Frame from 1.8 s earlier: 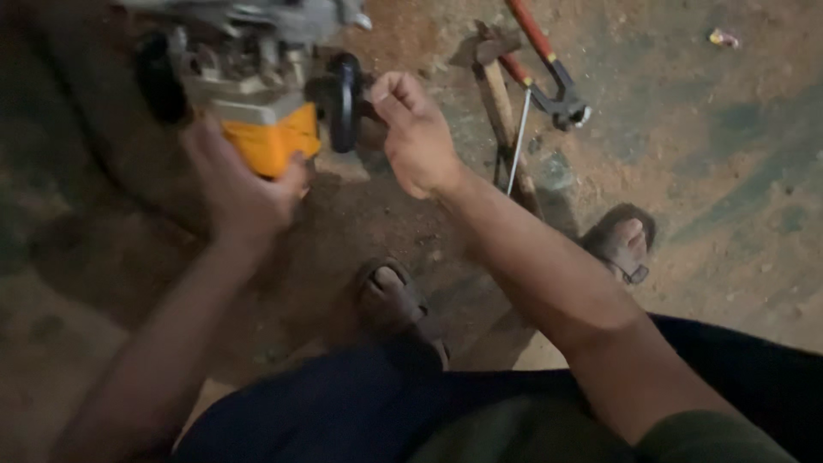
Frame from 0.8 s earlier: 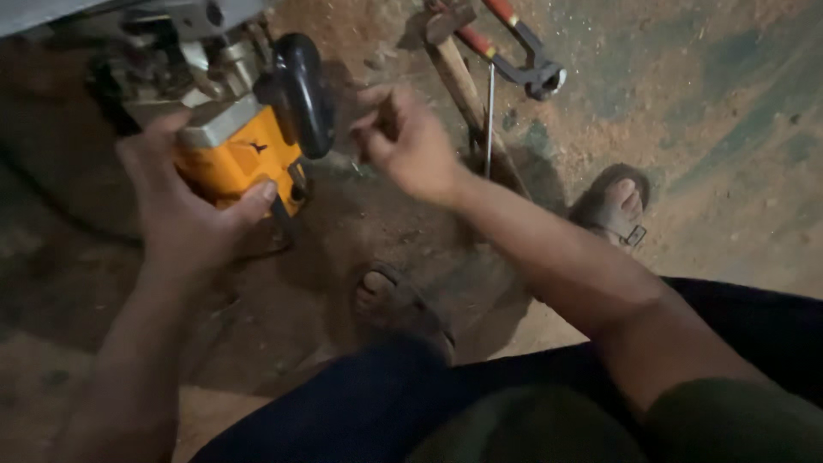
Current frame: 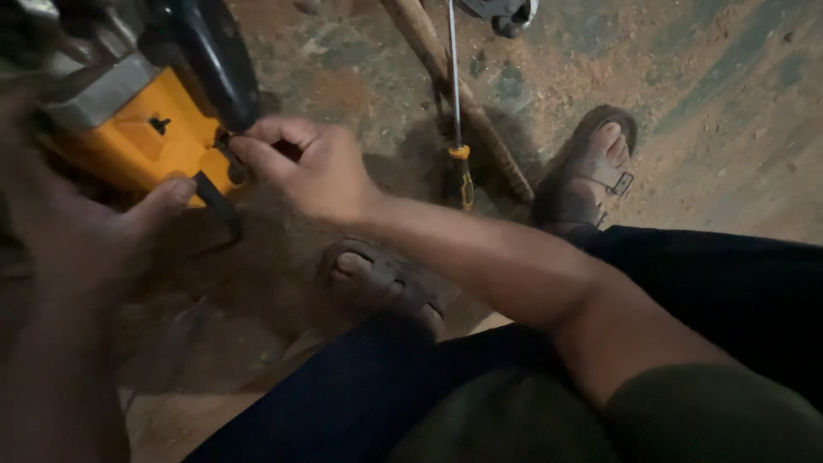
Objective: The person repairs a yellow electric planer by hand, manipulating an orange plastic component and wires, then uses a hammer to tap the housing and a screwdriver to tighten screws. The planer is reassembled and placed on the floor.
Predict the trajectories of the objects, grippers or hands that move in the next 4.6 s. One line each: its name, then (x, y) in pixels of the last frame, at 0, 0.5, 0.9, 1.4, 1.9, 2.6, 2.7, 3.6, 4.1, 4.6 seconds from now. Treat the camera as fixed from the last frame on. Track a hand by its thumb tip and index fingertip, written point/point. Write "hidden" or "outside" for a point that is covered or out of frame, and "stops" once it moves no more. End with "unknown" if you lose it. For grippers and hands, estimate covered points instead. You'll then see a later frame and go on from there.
yellow electric planer (router): (116, 96) (123, 96) (122, 98) (121, 95) (126, 85) (115, 91) (116, 78) (116, 78) (135, 70) (147, 77)
small dark screw: hidden hidden hidden hidden hidden hidden hidden (172, 250) (170, 170) (166, 166)
left hand: (194, 180)/(68, 107) (199, 189)/(114, 121) (196, 191)/(113, 119) (199, 186)/(92, 103) (199, 182)/(76, 98) (110, 175)/outside (58, 197)/outside (176, 219)/(156, 185) (192, 176)/(59, 86) (194, 173)/(45, 76)
right hand: (240, 147)/(237, 145) (235, 153)/(226, 136) (231, 151)/(221, 136) (231, 153)/(220, 137) (233, 151)/(226, 134) (219, 147)/(228, 150) (218, 176)/(223, 165) (215, 241)/(196, 221) (213, 161)/(195, 147) (213, 164)/(194, 145)

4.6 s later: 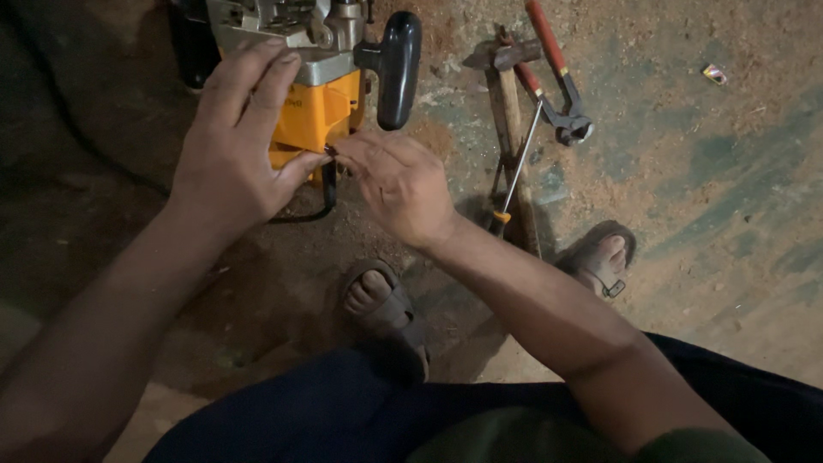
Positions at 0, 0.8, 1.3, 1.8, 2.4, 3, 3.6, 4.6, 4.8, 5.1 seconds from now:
yellow electric planer (router): (289, 75) (288, 69) (273, 44) stops
yellow and black screwdriver: (508, 197) (508, 197) (489, 186) (470, 175) (453, 222) (437, 191) (436, 187) (444, 171) (439, 177) (436, 182)
left hand: (328, 163)/(295, 57) (319, 161)/(293, 58) (403, 169)/(402, 126) (396, 170)/(385, 151) (349, 163)/(370, 138) (312, 154)/(334, 137) (307, 150)/(333, 131) (426, 180)/(420, 164) (427, 183)/(420, 164) (427, 185)/(402, 172)
right hand: (345, 161)/(340, 141) (371, 179)/(397, 199) (491, 187)/(494, 185) (467, 230)/(478, 218) (485, 259)/(481, 226) (547, 239)/(545, 181) (549, 230)/(551, 180) (572, 219)/(591, 149) (584, 198)/(553, 164) (552, 237)/(569, 168)

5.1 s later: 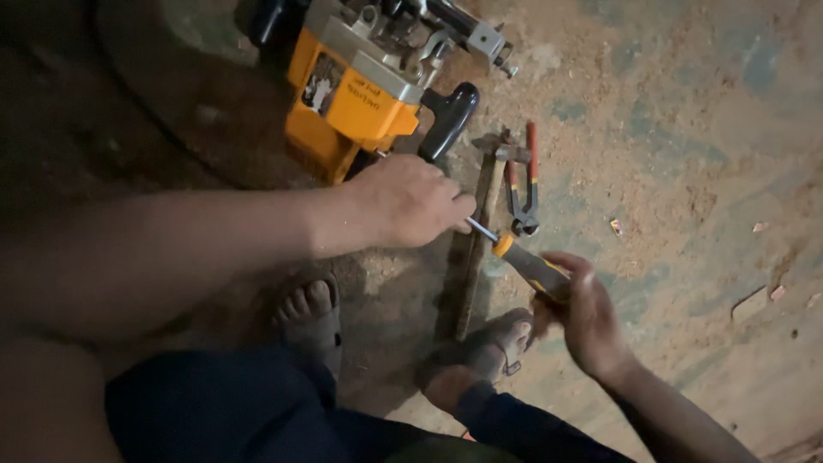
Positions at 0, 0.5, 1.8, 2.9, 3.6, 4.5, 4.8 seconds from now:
yellow electric planer (router): (363, 77) (363, 77) (368, 92) (349, 84) (346, 91) (348, 89) (349, 82)
yellow and black screwdriver: (484, 231) (490, 236) (484, 236) (476, 220) (479, 217) (489, 210) (486, 209)
left hand: (467, 231)/(448, 214) (467, 227)/(442, 210) (372, 187)/(413, 75) (385, 145)/(389, 49) (387, 149)/(387, 56) stops
right hand: (540, 302)/(571, 260) (563, 293)/(582, 266) (518, 274)/(519, 254) (503, 270)/(515, 234) (529, 258)/(531, 240) (557, 265)/(577, 230) (565, 257)/(568, 222)

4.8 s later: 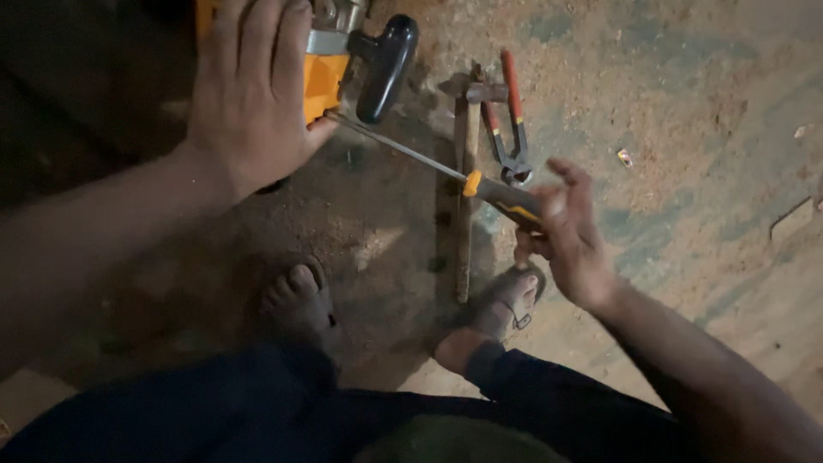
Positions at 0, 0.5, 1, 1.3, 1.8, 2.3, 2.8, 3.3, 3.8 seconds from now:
yellow electric planer (router): (285, 51) (292, 55) (299, 56) (291, 54) (292, 56) (293, 55) (301, 54) (296, 60) (293, 70)
yellow and black screwdriver: (450, 172) (447, 181) (446, 185) (443, 181) (444, 172) (438, 182) (447, 176) (440, 191) (445, 206)
left hand: (326, 121)/(292, 16) (329, 125)/(293, 21) (331, 122)/(297, 21) (332, 123)/(296, 21) (334, 123)/(295, 26) (333, 122)/(291, 23) (327, 120)/(296, 22) (326, 130)/(300, 24) (308, 115)/(295, 53)
right hand: (541, 215)/(546, 173) (517, 245)/(544, 198) (526, 214)/(555, 160) (515, 232)/(545, 185) (517, 231)/(541, 168) (496, 254)/(526, 199) (514, 222)/(518, 189) (486, 225)/(473, 206) (485, 247)/(482, 209)

